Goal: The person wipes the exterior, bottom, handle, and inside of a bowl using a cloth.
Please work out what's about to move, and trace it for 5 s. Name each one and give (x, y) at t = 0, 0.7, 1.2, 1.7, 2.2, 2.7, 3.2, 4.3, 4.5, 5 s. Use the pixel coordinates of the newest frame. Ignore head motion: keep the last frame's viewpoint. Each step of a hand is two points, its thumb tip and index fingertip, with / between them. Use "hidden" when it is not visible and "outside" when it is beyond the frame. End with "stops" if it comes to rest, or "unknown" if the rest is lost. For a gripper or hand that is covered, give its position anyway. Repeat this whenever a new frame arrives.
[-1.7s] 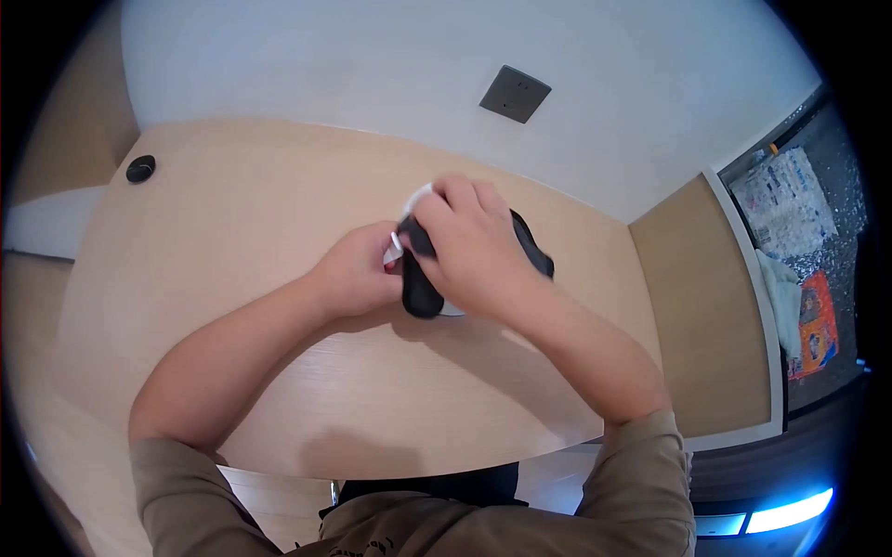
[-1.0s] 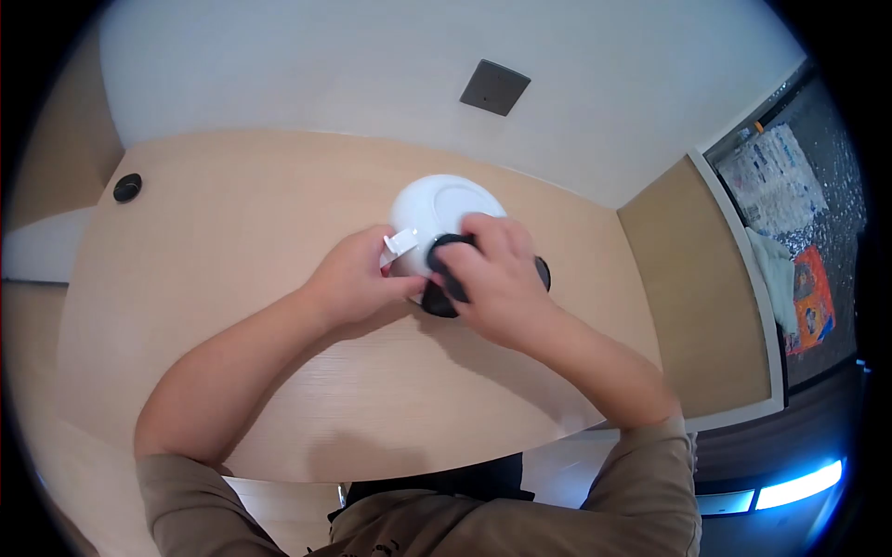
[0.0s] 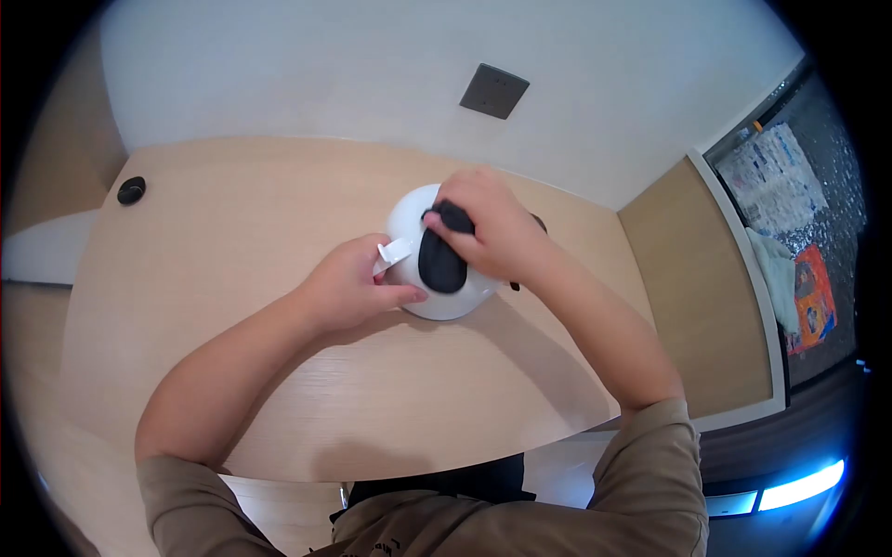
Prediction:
white steel-lined bowl with handle: (443, 252) (445, 250) (446, 250) (452, 247) (449, 248) (447, 246) (441, 256) (454, 240) (443, 266) (458, 266)
black and green cloth: (446, 246) (464, 222) (450, 220) (446, 190) (481, 239) (462, 202) (446, 238) (417, 267) (397, 243) (498, 233)
right hand: (433, 223)/(445, 215) (456, 233)/(463, 213) (438, 225)/(452, 217) (438, 193)/(447, 186) (474, 243)/(489, 233) (457, 192)/(476, 190) (443, 249)/(458, 230) (422, 281)/(442, 263) (396, 243)/(418, 226) (494, 227)/(511, 222)

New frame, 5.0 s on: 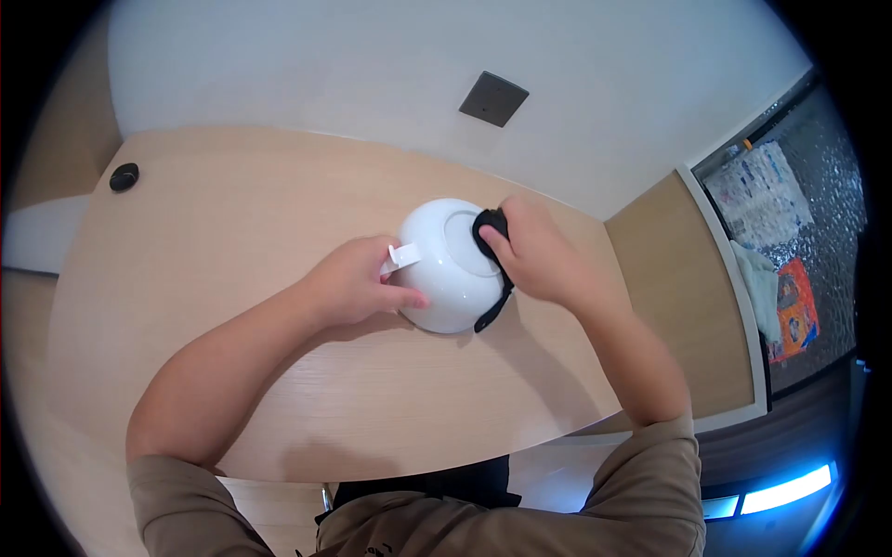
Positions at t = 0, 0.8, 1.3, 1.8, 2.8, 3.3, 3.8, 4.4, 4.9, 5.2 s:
white steel-lined bowl with handle: (452, 266) (455, 266) (448, 260) (454, 277) (453, 267) (449, 249) (429, 205) stops
black and green cloth: (491, 237) (510, 257) (462, 270) (468, 249) (458, 282) (534, 255) (487, 241) (461, 239) (453, 253) (471, 268)
left hand: (421, 305)/(408, 276) (423, 307)/(415, 280) (421, 309)/(414, 282) (425, 315)/(415, 287) (429, 319)/(414, 293) (422, 283)/(408, 265) (362, 202)/(387, 231) (363, 201)/(391, 234) (392, 241)/(344, 165) (395, 238)/(367, 185)
right hand: (486, 230)/(502, 227) (494, 227)/(507, 225) (459, 278)/(479, 263) (439, 197)/(460, 199) (455, 290)/(478, 271) (554, 249)/(558, 215) (480, 279)/(493, 251) (490, 242)/(505, 212) (477, 237)/(474, 237) (499, 254)/(495, 249)

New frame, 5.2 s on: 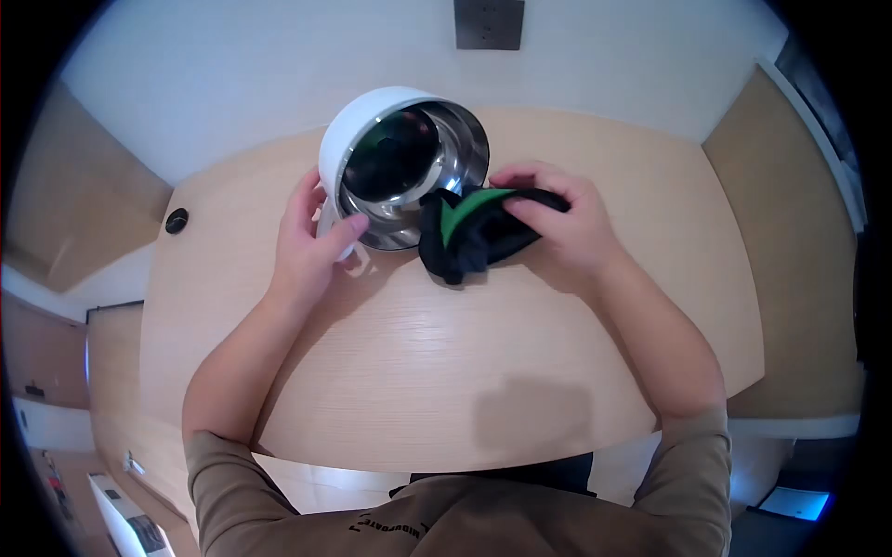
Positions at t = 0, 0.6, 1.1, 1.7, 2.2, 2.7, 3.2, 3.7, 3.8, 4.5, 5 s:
white steel-lined bowl with handle: (404, 170) (392, 178) (385, 174) (386, 183) (404, 183) (411, 187) (406, 191) (395, 197) (396, 199) (401, 209) (404, 204)
black and green cloth: (474, 228) (545, 327) (516, 517) (450, 219) (463, 230) (497, 260) (423, 210) (444, 184) (448, 187) (480, 204) (451, 272)
left hand: (361, 214)/(334, 166) (317, 203)/(347, 198) (315, 204)/(345, 209) (335, 198)/(372, 227) (351, 199)/(371, 222) (349, 201)/(374, 220) (347, 205)/(371, 226) (361, 219)/(374, 223) (359, 219)/(370, 224) (367, 258)/(350, 160) (371, 281)/(327, 183)
right hand: (509, 202)/(503, 197) (668, 297)/(744, 305) (599, 535)/(726, 491) (439, 136)/(463, 76) (501, 265)/(449, 213) (527, 242)/(541, 220) (465, 192)/(431, 140) (487, 221)/(435, 188) (491, 226)/(445, 201) (516, 224)/(516, 224) (469, 306)/(470, 301)

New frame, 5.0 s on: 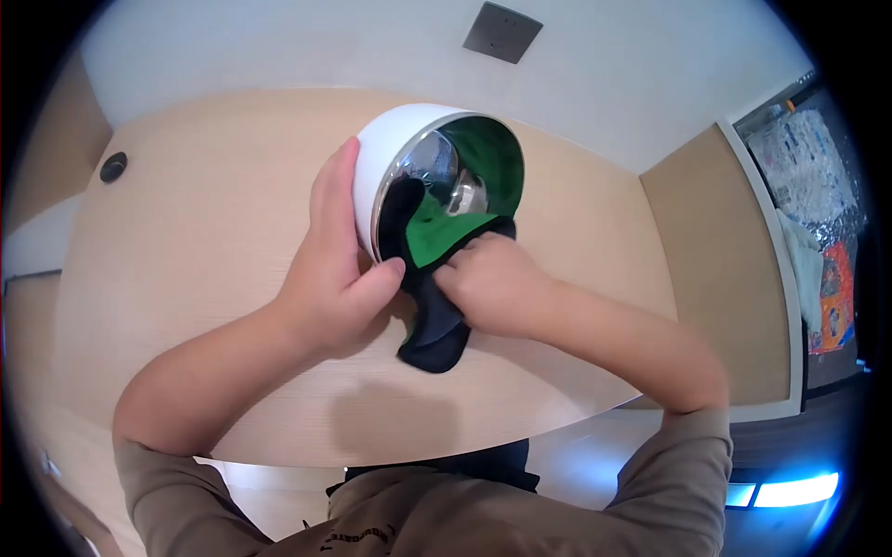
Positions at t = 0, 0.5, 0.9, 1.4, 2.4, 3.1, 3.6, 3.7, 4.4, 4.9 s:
white steel-lined bowl with handle: (438, 187) (417, 199) (407, 212) (408, 209) (384, 227) (369, 243) (401, 215) (410, 210) (387, 185) (390, 214)
black and green cloth: (439, 258) (423, 266) (428, 296) (429, 310) (411, 284) (404, 266) (419, 275) (407, 277) (427, 288) (462, 317)
left hand: (389, 260)/(350, 146) (355, 170)/(327, 108) (375, 215)/(364, 153) (385, 246)/(347, 154) (329, 228)/(367, 160) (292, 139)/(308, 116) (392, 231)/(321, 113) (450, 244)/(327, 116) (401, 232)/(307, 88) (379, 235)/(308, 104)
right hand: (454, 292)/(454, 287) (443, 299)/(436, 292) (443, 331)/(432, 312) (424, 389)/(378, 271) (440, 375)/(403, 332) (434, 315)/(403, 303) (442, 362)/(396, 311) (431, 355)/(390, 315) (433, 338)/(396, 294) (456, 345)/(443, 320)

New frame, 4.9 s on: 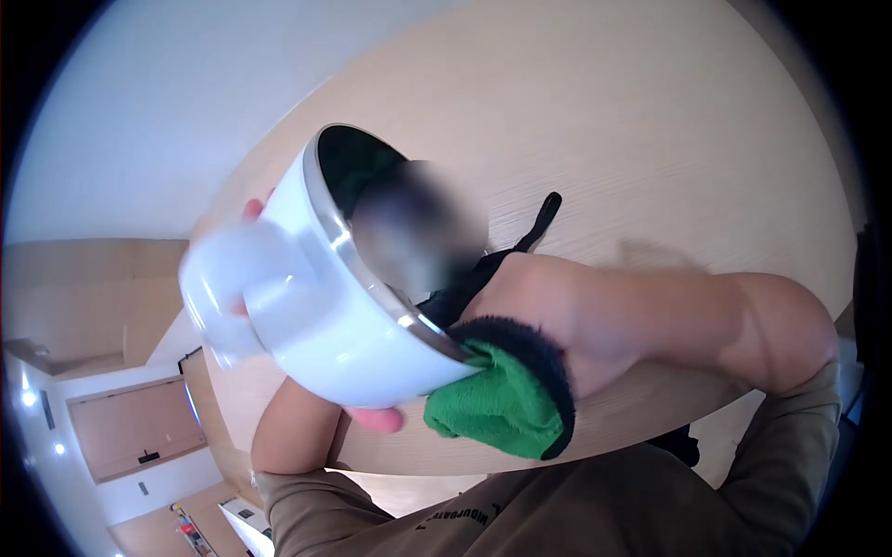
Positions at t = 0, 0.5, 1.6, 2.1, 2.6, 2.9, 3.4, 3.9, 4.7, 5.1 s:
white steel-lined bowl with handle: (360, 272) (363, 264) (355, 293) (396, 304) (448, 309) (443, 310) (461, 330) (496, 355) (469, 344) (492, 351)
black and green cloth: (495, 369) (507, 354) (371, 304) (403, 314) (503, 346) (480, 329) (484, 359) (519, 360) (492, 352) (514, 360)
left hand: (309, 355)/(219, 226) (363, 355)/(238, 250) (198, 265)/(243, 169) (238, 293)/(295, 194) (304, 317)/(359, 225) (308, 324)/(367, 229) (313, 320)/(377, 229) (320, 342)/(388, 246) (289, 341)/(368, 251) (334, 341)/(426, 258)
right hand: (479, 418)/(465, 383) (485, 398)/(486, 354) (446, 397)/(388, 372) (470, 416)/(397, 405) (545, 363)/(532, 336) (548, 390)/(506, 367) (536, 386)/(476, 340) (550, 415)/(493, 404) (546, 417)/(510, 400) (549, 391)/(504, 342)

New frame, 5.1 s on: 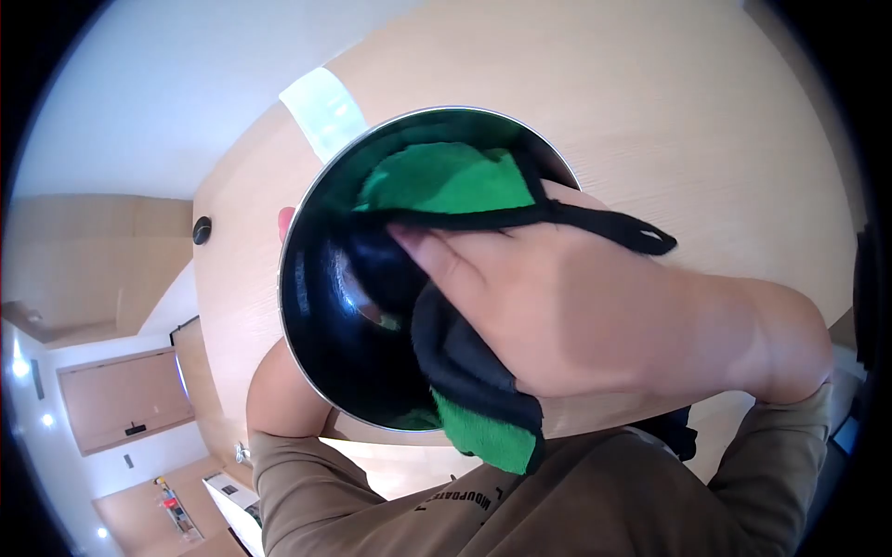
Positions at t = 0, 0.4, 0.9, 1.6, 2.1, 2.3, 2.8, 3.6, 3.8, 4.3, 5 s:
black and green cloth: (446, 272) (457, 263) (449, 311) (435, 257) (423, 371) (403, 382) (444, 141) (356, 276) (412, 154) (285, 293) (295, 180)
left hand: (240, 237)/(347, 149) (223, 241)/(327, 154) unknown
right hand: (498, 322)/(432, 246) (512, 362)/(464, 319) (498, 294)/(434, 246) (491, 316)/(443, 199) (449, 431)/(425, 352) (404, 441)/(375, 355) (500, 196)/(434, 170) (437, 420)/(391, 393) (461, 318)/(423, 223) (386, 371)/(383, 344) (327, 341)/(302, 293)

